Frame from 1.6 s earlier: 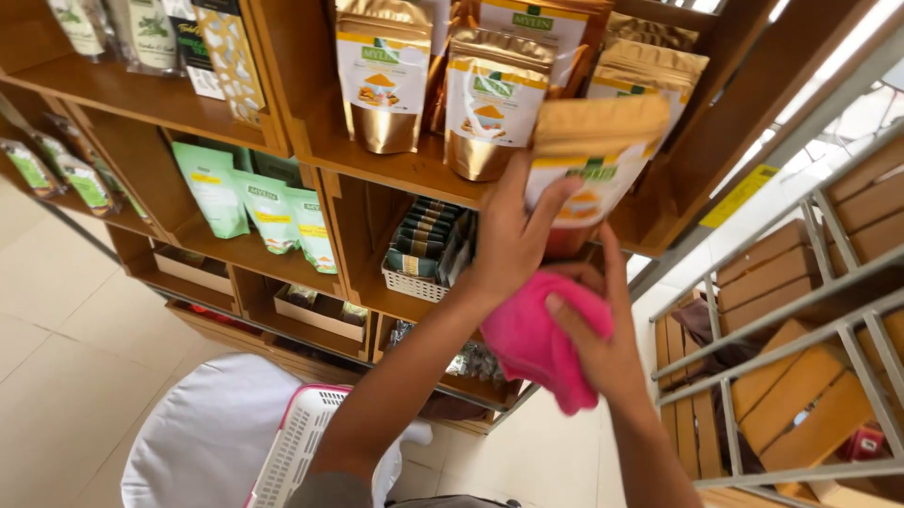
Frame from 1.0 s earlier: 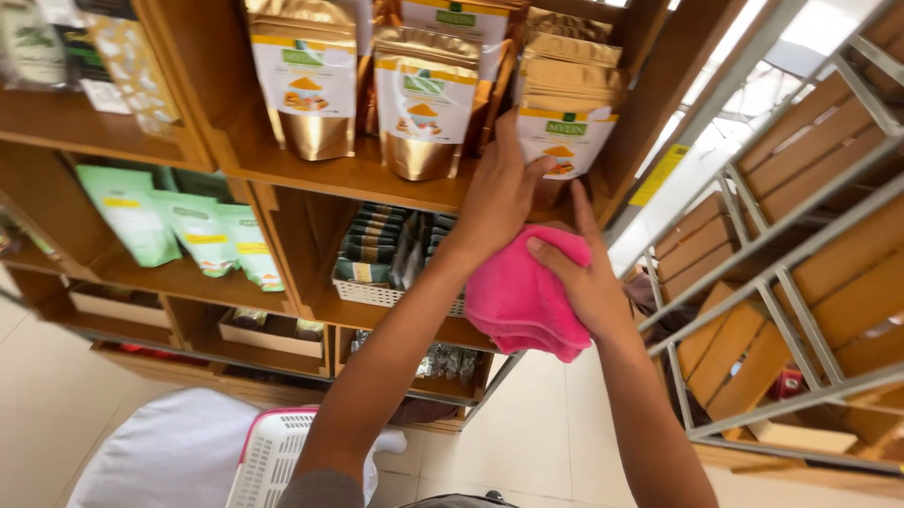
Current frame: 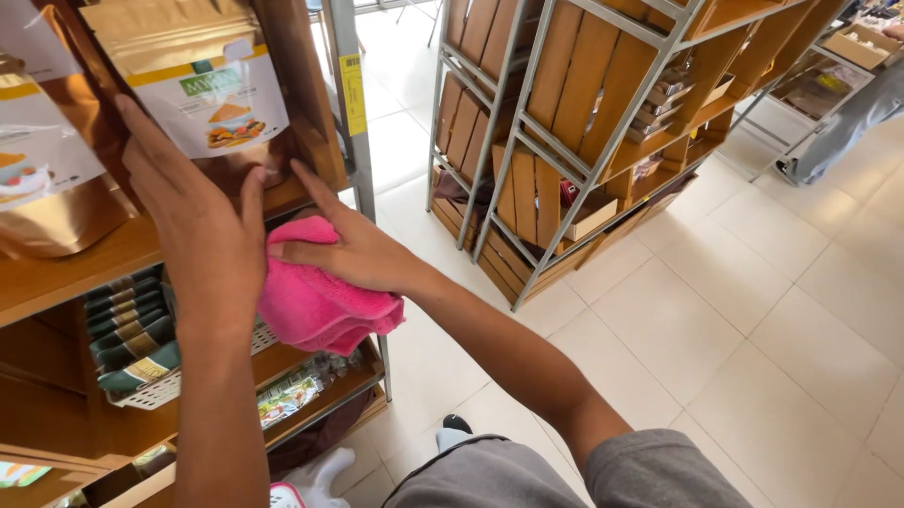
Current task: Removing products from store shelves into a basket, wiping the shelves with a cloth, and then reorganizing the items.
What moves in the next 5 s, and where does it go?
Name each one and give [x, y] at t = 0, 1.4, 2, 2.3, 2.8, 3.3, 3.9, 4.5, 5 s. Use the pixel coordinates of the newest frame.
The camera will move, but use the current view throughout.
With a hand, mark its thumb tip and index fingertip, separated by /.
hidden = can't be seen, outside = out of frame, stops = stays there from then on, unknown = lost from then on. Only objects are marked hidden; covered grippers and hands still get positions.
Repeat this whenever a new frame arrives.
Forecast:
gold turmeric pouch: [215, 99] [208, 157] stops
pink cloth: [322, 289] [387, 482] outside outside outside outside outside hidden outside
left hand: [264, 176]/[121, 114] [361, 492]/[333, 461] outside outside outside outside outside unknown
right hand: [280, 257]/[297, 160] [351, 459]/[333, 448] outside outside outside outside outside unknown

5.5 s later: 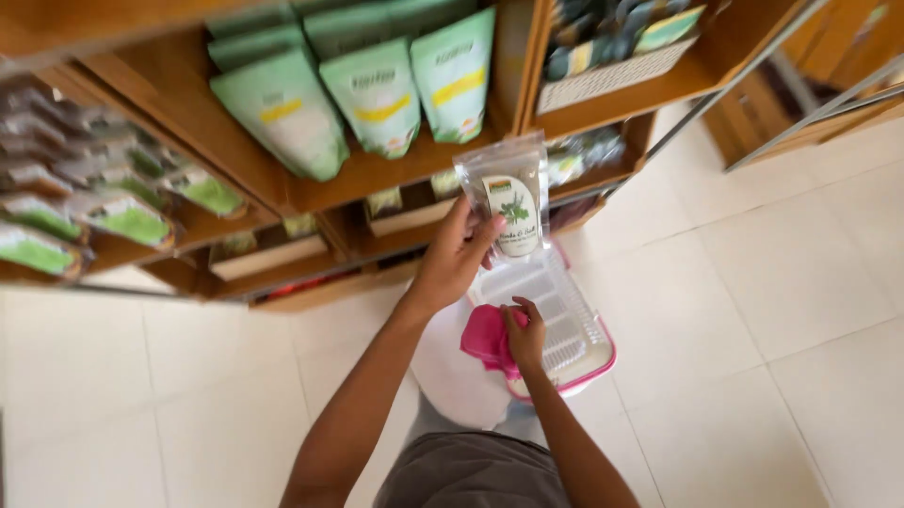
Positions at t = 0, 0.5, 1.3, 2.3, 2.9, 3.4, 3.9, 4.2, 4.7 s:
clear pouch of green herb salt: [508, 202] [494, 284] [526, 291] [514, 320] [522, 309] stops
clear pouch of beige herb salt: hidden hidden hidden hidden hidden outside outside outside [222, 80]
left hand: [499, 223]/[499, 194] [491, 290]/[486, 279] [519, 291]/[522, 296] [511, 332]/[497, 325] [463, 265]/[465, 266] outside outside outside [261, 127]/outside
right hand: [504, 305]/[512, 295] [518, 313]/[516, 309] [530, 312]/[536, 299] [517, 336]/[526, 324] [521, 292]/[523, 279] outside outside outside [360, 67]/[348, 55]

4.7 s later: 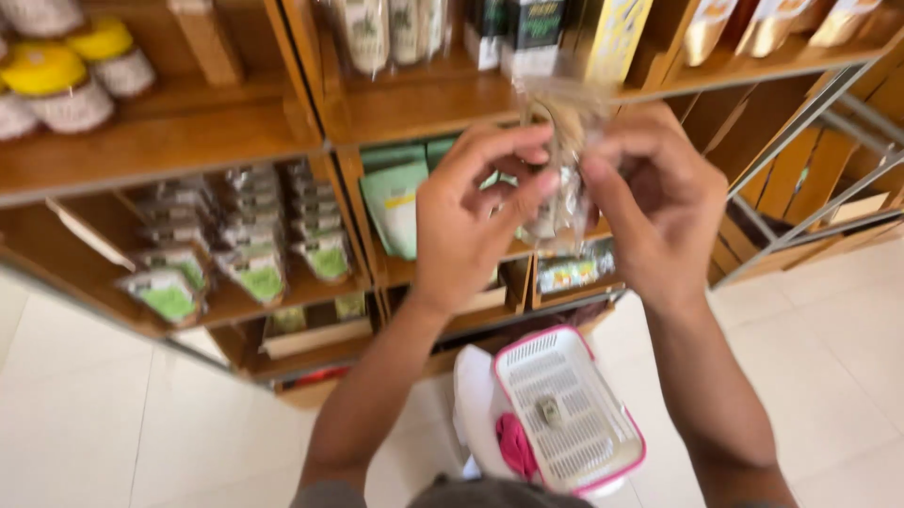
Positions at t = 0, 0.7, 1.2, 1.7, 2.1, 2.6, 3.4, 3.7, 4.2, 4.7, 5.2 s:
clear pouch of beige herb salt: [559, 162] [686, 210] [674, 216] [687, 239] [696, 261] [696, 265] [561, 472] [563, 462] [539, 421] stops
clear herb salt pouch: [364, 31] [364, 31] [364, 31] [364, 31] [364, 31] [364, 31] [364, 31] [364, 31] [364, 31] [379, 26] [395, 19]
left hand: [556, 186]/[554, 125] [654, 274]/[623, 185] [654, 277]/[623, 197] [659, 293]/[618, 218] [673, 310]/[641, 231] [679, 318]/[646, 245] [564, 476]/[550, 469] [552, 468]/[531, 450] [456, 228]/[454, 227] outside outside
right hand: [592, 165]/[592, 158] [770, 245]/[777, 234] [760, 247]/[772, 230] [753, 276]/[789, 209] [761, 297]/[764, 228] [759, 296]/[764, 236] [568, 477]/[578, 465] [568, 485]/[582, 467] [532, 289]/[528, 281] outside [339, 7]/outside

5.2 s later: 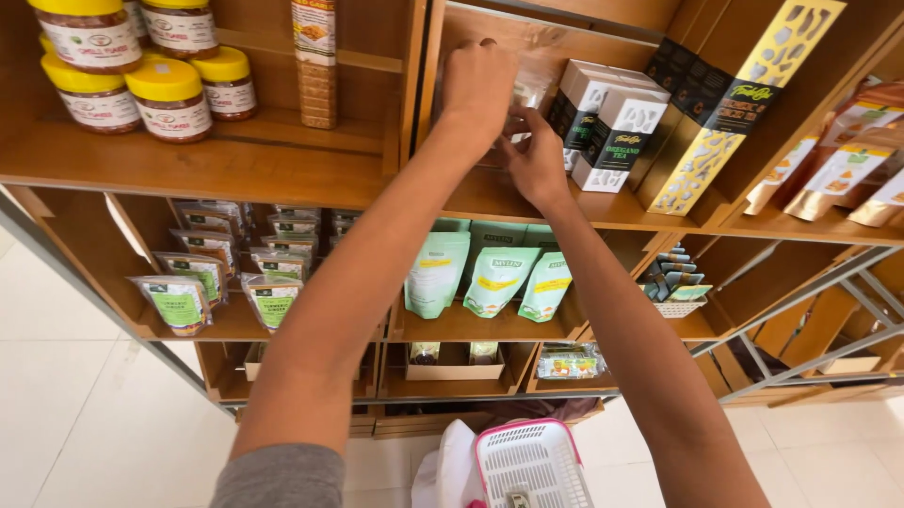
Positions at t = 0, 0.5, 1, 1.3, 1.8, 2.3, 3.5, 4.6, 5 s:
clear herb salt pouch: [617, 211] [617, 201] [586, 453] outside outside hidden hidden hidden hidden
clear herb salt pouch: [676, 262] [676, 262] [676, 262] [676, 262] [676, 262] [676, 262] [624, 217] outside hidden
left hand: [476, 87]/[476, 79] [635, 145]/[633, 145] [593, 443]/[579, 409] outside [526, 484]/[523, 480] [548, 163]/[546, 151] [586, 263]/[576, 241] outside [540, 389]/[540, 391]
right hand: [501, 137]/[509, 108] [604, 250]/[612, 213] [589, 480]/[588, 464] outside outside [557, 224]/[562, 211] [600, 253]/[617, 235] outside [536, 408]/[535, 395]

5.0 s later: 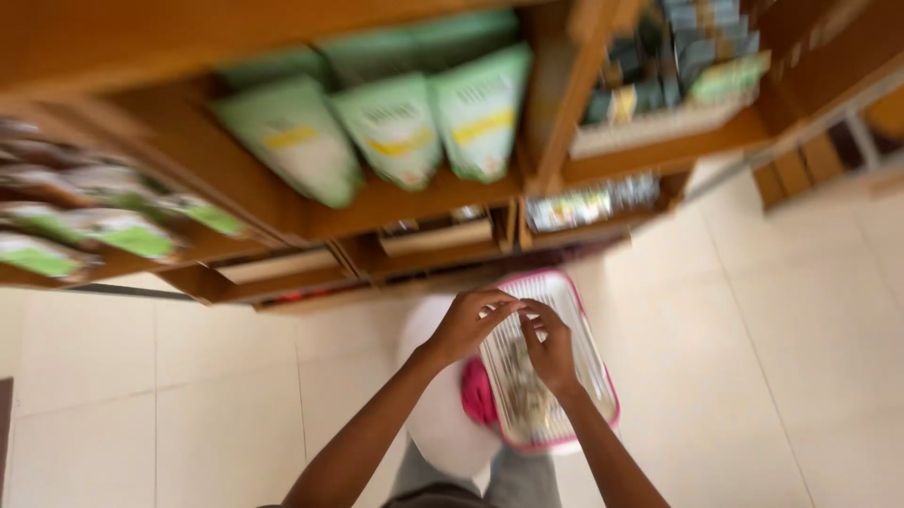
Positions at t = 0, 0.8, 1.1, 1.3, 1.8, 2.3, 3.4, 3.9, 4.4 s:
clear herb salt pouch: hidden outside hidden [188, 176] [544, 354] [541, 386] hidden hidden hidden
clear herb salt pouch: outside outside outside outside hidden hidden outside outside [74, 10]
left hand: [514, 310]/[518, 308] outside unknown
right hand: [522, 319]/[522, 302] outside outside [420, 200]/[439, 150] [552, 360]/[557, 356] [540, 402]/[552, 391] outside outside [154, 177]/outside

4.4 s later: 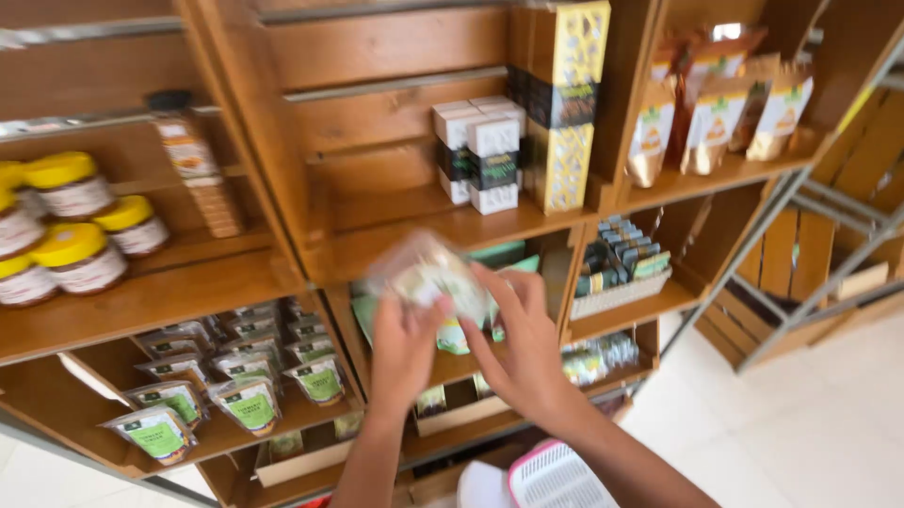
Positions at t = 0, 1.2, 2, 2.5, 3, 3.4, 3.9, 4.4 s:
clear herb salt pouch: [431, 279] outside hidden hidden hidden hidden [592, 478] [592, 478]
black and white oregano tea box: [494, 164] hidden [503, 170] [479, 167] [567, 408] outside [547, 473] [551, 446]
left hand: [447, 304]/[431, 276] outside [490, 180]/[477, 157] [490, 189]/[462, 167] [571, 428]/[554, 389] outside [544, 486]/[536, 462] [548, 469]/[535, 434]
right hand: [466, 323]/[479, 266] outside [499, 201]/[526, 152] [485, 212]/[509, 155] [553, 434]/[582, 401] outside [542, 498]/[549, 461] [557, 477]/[570, 438]

